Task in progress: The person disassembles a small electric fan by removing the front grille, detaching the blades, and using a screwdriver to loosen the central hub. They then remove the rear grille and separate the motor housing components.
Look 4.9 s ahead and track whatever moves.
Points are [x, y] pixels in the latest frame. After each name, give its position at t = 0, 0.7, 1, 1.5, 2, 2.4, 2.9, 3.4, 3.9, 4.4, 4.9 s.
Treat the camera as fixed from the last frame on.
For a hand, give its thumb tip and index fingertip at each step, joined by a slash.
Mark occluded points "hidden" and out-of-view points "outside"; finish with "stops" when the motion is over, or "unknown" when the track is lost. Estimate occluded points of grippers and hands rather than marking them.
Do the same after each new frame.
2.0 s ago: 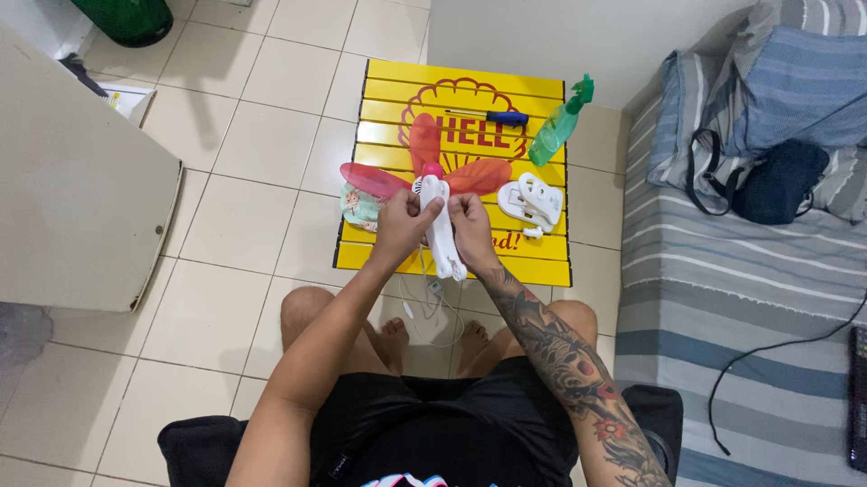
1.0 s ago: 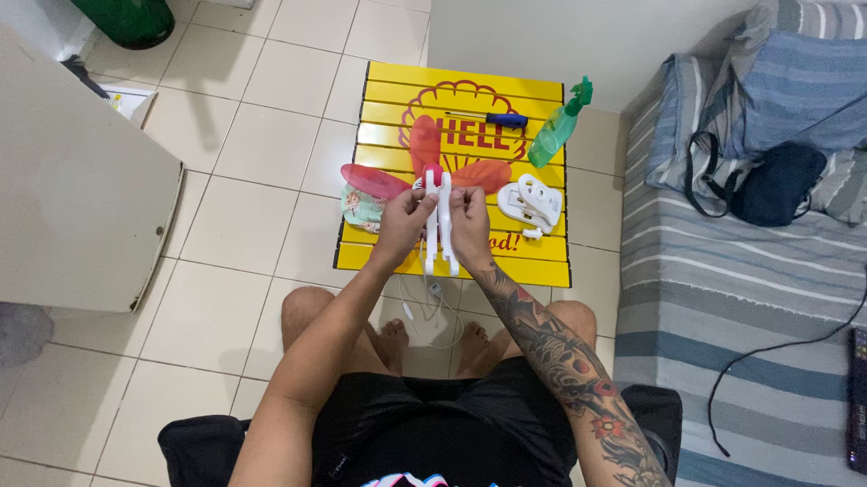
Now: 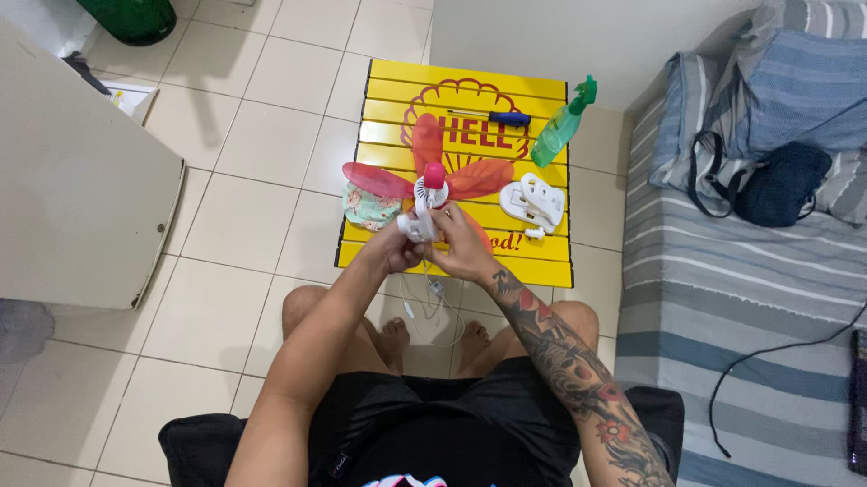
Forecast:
white plastic fan arm half: [412, 227] [434, 215] [427, 218] [417, 225] [422, 232] stops
white plastic fan arm half: [425, 216] [447, 215] [445, 218] [438, 229] stops
left hand: [424, 211]/[433, 227] [436, 214]/[438, 209] [431, 219]/[434, 211] [420, 230]/[426, 222] [426, 236]/[431, 223] [430, 237]/[433, 222] [429, 233]/[433, 221] stops
right hand: [418, 250]/[419, 213] [450, 209]/[433, 213] [452, 209]/[435, 210] [434, 225]/[436, 239] [430, 229]/[426, 238] [432, 230]/[422, 234] [435, 228]/[424, 230] [434, 227]/[426, 234] [443, 225]/[430, 235] stops

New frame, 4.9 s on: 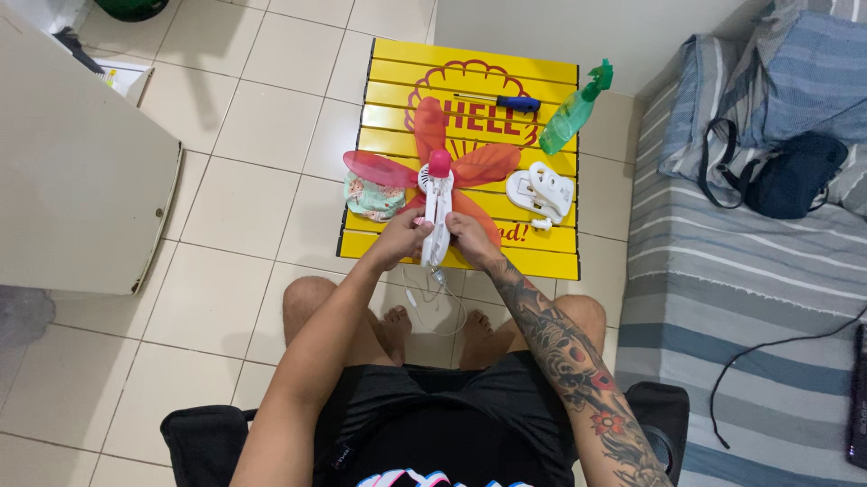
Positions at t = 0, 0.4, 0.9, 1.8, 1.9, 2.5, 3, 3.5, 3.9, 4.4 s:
white plastic fan arm half: [429, 222] [429, 221] [428, 221] [430, 190] [434, 195] [438, 206] [430, 216] [423, 214] [430, 217] [430, 219]
white plastic fan arm half: [443, 222] [442, 221] [440, 221] [454, 191] [453, 197] [454, 223] [453, 215] [451, 219] [445, 219] [442, 220]
left hand: [430, 223]/[435, 212] [430, 222]/[430, 214] [430, 215]/[432, 213] [425, 210]/[424, 192] [429, 212]/[429, 191] [428, 209]/[438, 200] [433, 219]/[431, 213] [428, 218]/[419, 194] [435, 224]/[425, 198] [434, 224]/[424, 200]
right hand: [448, 214]/[436, 224] [445, 215]/[432, 221] [443, 213]/[429, 219] [450, 212]/[447, 195] [443, 213]/[439, 202] [455, 207]/[443, 200] [458, 219]/[463, 216] [453, 223]/[456, 195] [443, 225]/[446, 193] [441, 228]/[444, 196]

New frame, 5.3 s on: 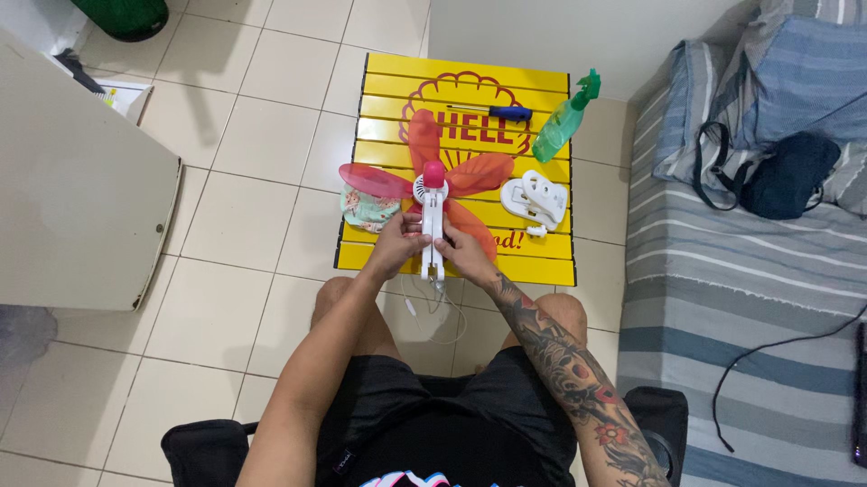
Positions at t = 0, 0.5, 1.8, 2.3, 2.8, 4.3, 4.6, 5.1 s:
left hand: [428, 236]/[421, 218] [431, 235]/[422, 217] [430, 223]/[435, 220] [427, 221]/[434, 221] [427, 221]/[434, 223] [439, 225]/[439, 217] [443, 227]/[442, 222] [433, 218]/[431, 206]
right hand: [436, 242]/[436, 220] [438, 238]/[433, 235] [439, 234]/[435, 224] [434, 235]/[435, 212] [432, 237]/[431, 217] [450, 207]/[449, 206] [453, 206]/[449, 205] [457, 201]/[452, 203]

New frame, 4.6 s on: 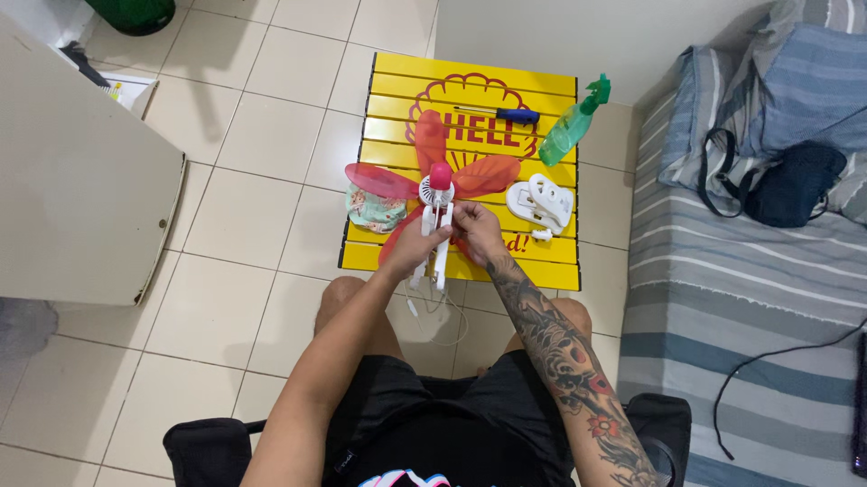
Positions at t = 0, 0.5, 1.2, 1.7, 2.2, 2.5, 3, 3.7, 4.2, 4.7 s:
white plastic fan arm half: [424, 242] [421, 236] [419, 234] [418, 235] [411, 242] [430, 238] [426, 247] [425, 248] [432, 247] [462, 234]
white plastic fan arm half: [443, 245] [443, 239] [446, 241] [445, 242] [453, 245] [455, 248] [445, 251] [445, 252] [451, 248] [473, 238]
left hand: [448, 228]/[447, 223] [439, 220]/[437, 207] [435, 222]/[435, 202] [434, 223]/[437, 205] [425, 218]/[424, 220] [459, 233]/[440, 223] [455, 236]/[443, 227] [454, 234]/[438, 223] [463, 233]/[449, 220] [485, 223]/[463, 203]
right hand: [459, 208]/[455, 207] [463, 203]/[457, 205] [459, 204]/[454, 207] [459, 207]/[454, 209] [465, 208]/[456, 206] [465, 210]/[455, 208] [461, 212]/[459, 213] [479, 213]/[469, 211] [480, 218]/[472, 212] [503, 212]/[501, 206]

